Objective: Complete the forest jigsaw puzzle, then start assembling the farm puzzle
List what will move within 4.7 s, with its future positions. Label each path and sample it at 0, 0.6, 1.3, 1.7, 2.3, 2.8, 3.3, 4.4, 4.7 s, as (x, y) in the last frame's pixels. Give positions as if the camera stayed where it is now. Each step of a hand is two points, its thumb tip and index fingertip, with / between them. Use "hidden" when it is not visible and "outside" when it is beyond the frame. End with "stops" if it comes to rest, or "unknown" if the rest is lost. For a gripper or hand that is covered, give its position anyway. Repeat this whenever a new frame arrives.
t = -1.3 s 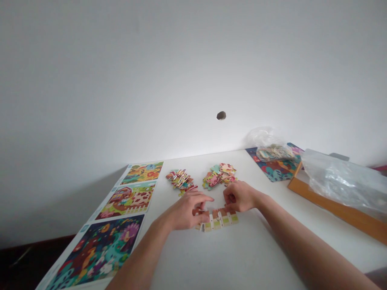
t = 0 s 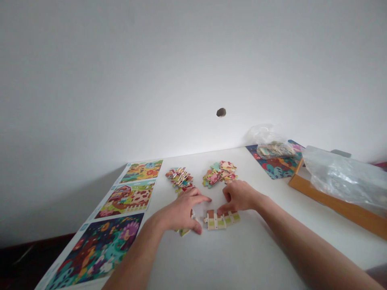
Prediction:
fence puzzle piece: (215, 220) (217, 218) (216, 217) (215, 217) (216, 216) (220, 211) (219, 214) stops
fence puzzle piece: (232, 217) (234, 214) (233, 215) (233, 217) (235, 214) (238, 211) (237, 213) stops
fence puzzle piece: (185, 230) (181, 234) hidden hidden (193, 221) (196, 216) (198, 213) (203, 218) (203, 219)
left hand: (204, 235)/(211, 203) (214, 233)/(212, 213) (220, 232)/(217, 214) (219, 226)/(216, 213) (199, 212)/(195, 208) (201, 225)/(200, 208) (204, 217)/(203, 205) (211, 222)/(204, 212) (213, 221)/(205, 209)
right hand: (218, 214)/(230, 204) (228, 212)/(236, 203) (226, 211)/(233, 203) (220, 213)/(229, 205) (222, 213)/(231, 203) (223, 196)/(232, 197) (220, 207)/(229, 200) (220, 207)/(228, 201) (216, 218)/(223, 199)

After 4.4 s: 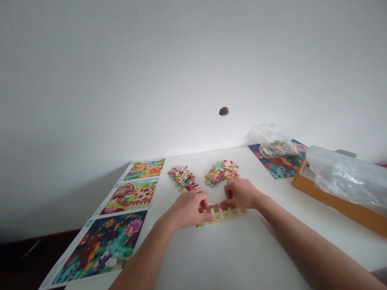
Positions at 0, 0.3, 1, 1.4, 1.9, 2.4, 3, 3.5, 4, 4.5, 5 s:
left hand: (213, 220)/(206, 210) (215, 220)/(207, 208) (207, 219)/(205, 206) (204, 213)/(204, 207) (203, 214)/(204, 212) (203, 214)/(204, 213) (185, 182)/(183, 179) (190, 185)/(189, 176) (187, 182)/(189, 175) (186, 178)/(179, 168) (191, 182)/(188, 170)
right hand: (222, 206)/(231, 200) (218, 217)/(225, 198) (240, 209)/(238, 197) (240, 210)/(240, 200) (242, 210)/(242, 205) (242, 211)/(243, 207) (239, 170)/(243, 171) (235, 173)/(239, 176) (238, 169)/(238, 170) (234, 168)/(237, 167) (232, 171)/(235, 168)

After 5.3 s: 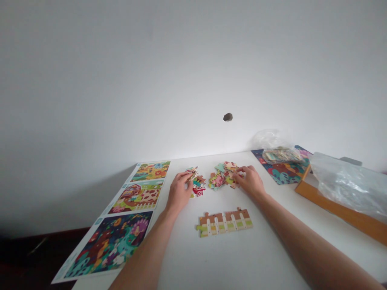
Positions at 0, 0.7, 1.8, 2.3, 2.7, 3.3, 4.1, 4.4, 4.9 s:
stack of colorful puzzle pieces: (193, 178) (209, 183) (211, 180) (213, 180) (212, 181) (216, 182) (222, 179) stops
left hand: (191, 181)/(193, 175) (204, 187)/(214, 184) (210, 183)/(208, 177) (207, 182)/(205, 182) (205, 180)/(204, 182) (201, 177)/(202, 182) (193, 185)/(193, 178) (197, 185)/(192, 179) (195, 181)/(199, 179)
right hand: (236, 175)/(238, 172) (216, 185)/(216, 177) (222, 180)/(226, 185) (222, 181)/(226, 183) (222, 180)/(225, 180) (220, 186)/(224, 188) (224, 179)/(224, 177) (223, 180)/(225, 182) (221, 182)/(223, 177)

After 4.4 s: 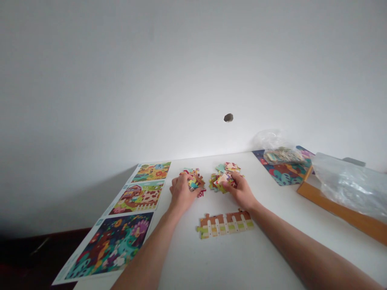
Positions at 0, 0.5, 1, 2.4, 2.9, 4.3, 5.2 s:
stack of colorful puzzle pieces: (223, 180) (221, 181) (221, 184) (222, 180) (217, 185) (215, 193) (216, 194)
left hand: (198, 186)/(192, 180) (196, 182)/(199, 180) (199, 189)/(197, 180) (204, 183)/(201, 183) (207, 187)/(206, 187) (193, 181)/(186, 168) (198, 188)/(200, 176)
right hand: (223, 181)/(226, 183) (222, 183)/(224, 178) (222, 183)/(223, 177) (225, 179)/(227, 176) (219, 186)/(221, 181) (218, 196)/(219, 188) (221, 201)/(219, 189)

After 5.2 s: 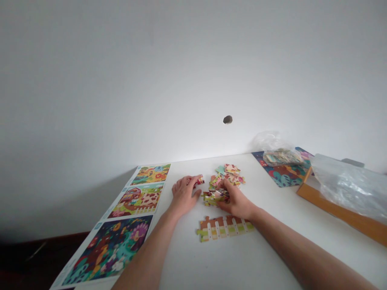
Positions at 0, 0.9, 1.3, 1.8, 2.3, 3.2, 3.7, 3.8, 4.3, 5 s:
teal and red puzzle piece: hidden (200, 193) (200, 191) (203, 222) (203, 222) (203, 222) (206, 221) (206, 221) (205, 213) (215, 193)
left hand: (198, 190)/(199, 178) (205, 197)/(206, 185) (206, 190)/(207, 187) (198, 181)/(196, 190) (200, 181)/(201, 189) (205, 193)/(214, 179) (209, 230)/(206, 200) (208, 230)/(205, 196) (208, 223)/(203, 207) (210, 199)/(205, 197)
right hand: (221, 203)/(219, 191) (219, 208)/(213, 200) (218, 208)/(214, 197) (219, 196)/(217, 185) (217, 202)/(214, 191) (207, 214)/(206, 193) (218, 204)/(211, 192) (216, 202)/(211, 191) (218, 199)/(216, 186) (217, 197)/(214, 184)

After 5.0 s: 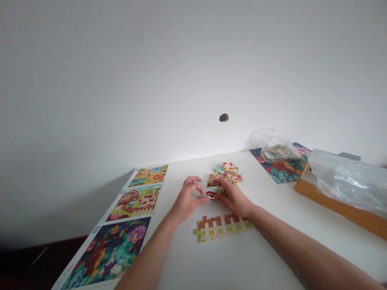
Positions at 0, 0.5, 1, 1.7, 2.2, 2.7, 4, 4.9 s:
stack of colorful puzzle pieces: (215, 192) (209, 193) (210, 190) (208, 191) (208, 190) (195, 183) (190, 182) (190, 179)
left hand: (208, 198)/(202, 197) (210, 200)/(209, 187) (209, 197)/(209, 186) (211, 200)/(209, 186) (210, 198)/(208, 188) (199, 185)/(191, 177) (193, 187)/(192, 179) (205, 189)/(208, 188)
right hand: (215, 196)/(212, 183) (216, 200)/(210, 181) (214, 198)/(215, 190) (217, 197)/(207, 184) (218, 189)/(212, 179) (223, 183)/(218, 179) (224, 190)/(221, 186) (218, 189)/(213, 181)

